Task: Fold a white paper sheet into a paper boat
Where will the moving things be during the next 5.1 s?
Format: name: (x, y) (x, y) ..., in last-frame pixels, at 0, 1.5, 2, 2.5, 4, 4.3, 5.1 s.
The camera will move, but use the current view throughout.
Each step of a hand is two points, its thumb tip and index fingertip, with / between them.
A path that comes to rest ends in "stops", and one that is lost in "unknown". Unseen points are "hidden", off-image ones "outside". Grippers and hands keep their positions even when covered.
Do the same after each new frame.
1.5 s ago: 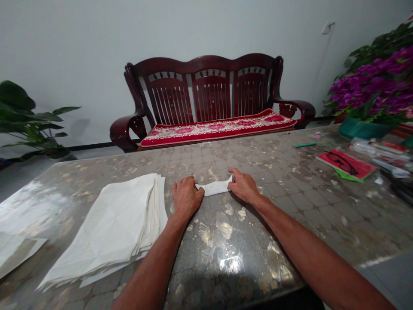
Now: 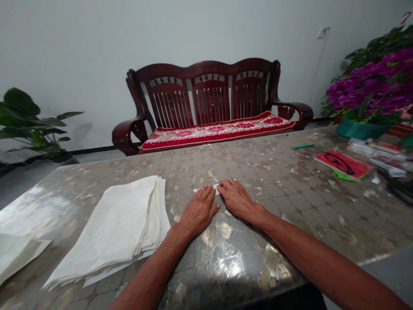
white folded paper boat: (216, 189) (213, 183) (212, 181) (212, 181) (214, 180) (214, 176) (211, 173)
left hand: (217, 205)/(216, 191) (211, 194)/(207, 184) (210, 192)/(208, 181) (210, 191)/(207, 181) (211, 191)/(207, 179) (210, 185)/(207, 175) (208, 182)/(206, 172)
right hand: (223, 193)/(219, 192) (225, 187)/(225, 184) (218, 187)/(215, 180) (215, 188)/(217, 177) (219, 186)/(223, 174) (218, 182)/(222, 171) (212, 182)/(215, 172)

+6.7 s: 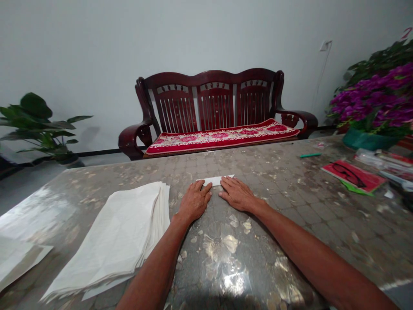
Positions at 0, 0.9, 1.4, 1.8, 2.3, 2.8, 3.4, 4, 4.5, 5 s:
left hand: (210, 193)/(211, 184) (211, 193)/(207, 182) (208, 193)/(208, 182) (209, 189)/(208, 183) (204, 187)/(200, 173) (203, 188)/(208, 182) (202, 182)/(205, 177) (200, 181)/(203, 175) (201, 180)/(203, 175) (203, 180)/(203, 175)
right hand: (220, 193)/(219, 183) (223, 190)/(223, 181) (217, 189)/(218, 179) (226, 188)/(228, 177) (231, 184)/(230, 171) (234, 179)/(233, 168) (238, 176)/(235, 165) (238, 176)/(231, 172) stops

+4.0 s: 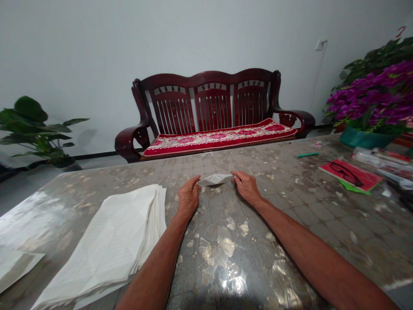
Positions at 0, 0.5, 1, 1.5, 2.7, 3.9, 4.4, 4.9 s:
white folded paper boat: (215, 179) (216, 180) (216, 183) (216, 183) (216, 184) (214, 191) (209, 182) (213, 186)
left hand: (197, 184)/(200, 177) (198, 183)/(200, 177) (200, 182)/(200, 177) (200, 181)/(200, 178) (203, 189)/(206, 184) (201, 186)/(203, 180) (197, 187)/(198, 180) (199, 186)/(201, 182)
right hand: (236, 177)/(228, 174) (235, 177)/(228, 172) (234, 180)/(228, 171) (232, 178)/(227, 174) (231, 184)/(224, 180) (224, 187)/(223, 175) (229, 179)/(228, 169) (229, 180)/(225, 174)

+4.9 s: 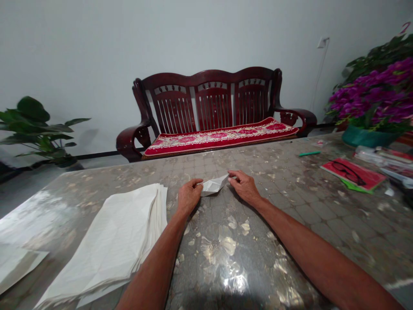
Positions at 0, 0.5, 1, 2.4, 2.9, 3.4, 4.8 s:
left hand: (200, 185)/(202, 181) (205, 184)/(204, 179) (207, 190)/(206, 190) (214, 184)/(213, 188) (213, 183)/(211, 189) (212, 184)/(210, 191) (215, 183)/(210, 186)
right hand: (230, 179)/(226, 173) (230, 180)/(226, 173) (231, 179)/(227, 172) (221, 182)/(221, 175) (222, 180)/(221, 175) (221, 182)/(222, 175) (222, 185)/(219, 176)

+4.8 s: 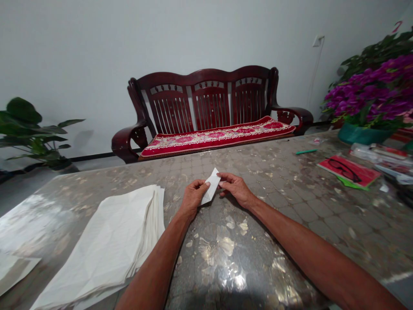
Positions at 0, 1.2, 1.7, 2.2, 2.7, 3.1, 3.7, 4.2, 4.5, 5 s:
white folded paper boat: (211, 187) (212, 188) (214, 190) (214, 189) (215, 189) (214, 188) (214, 190) (213, 189) (211, 187) (211, 177)
left hand: (212, 183)/(207, 186) (215, 187)/(212, 190) (215, 186)/(212, 194) (215, 187)/(213, 193) (215, 187)/(213, 193) (214, 186)/(212, 192) (215, 187)/(213, 191) (214, 187)/(212, 192) (211, 184)/(210, 189) (214, 186)/(211, 188)
right hand: (219, 185)/(217, 176) (217, 189)/(215, 178) (218, 188)/(223, 185) (217, 186)/(218, 186) (216, 184)/(219, 190) (215, 185)/(216, 190) (216, 192)/(217, 192) (217, 193)/(215, 193) (219, 190)/(219, 188) (218, 182)/(218, 181)

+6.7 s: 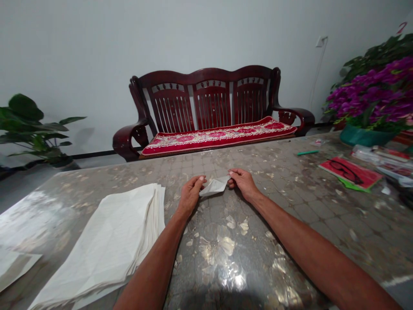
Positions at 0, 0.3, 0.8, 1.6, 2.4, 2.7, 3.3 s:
white folded paper boat: (215, 185) (215, 185) (216, 184) (215, 184) (214, 182) (231, 166) (280, 166)
left hand: (204, 178)/(207, 179) (203, 183)/(202, 180) (203, 183)/(202, 180) (182, 175)/(190, 178) (185, 175)/(192, 178) stops
right hand: (228, 172)/(228, 172) (230, 170)/(230, 171) (232, 168)/(229, 173) (241, 167)/(238, 169) (234, 178)/(232, 176) (250, 165)/(250, 163) (298, 171)/(298, 169)

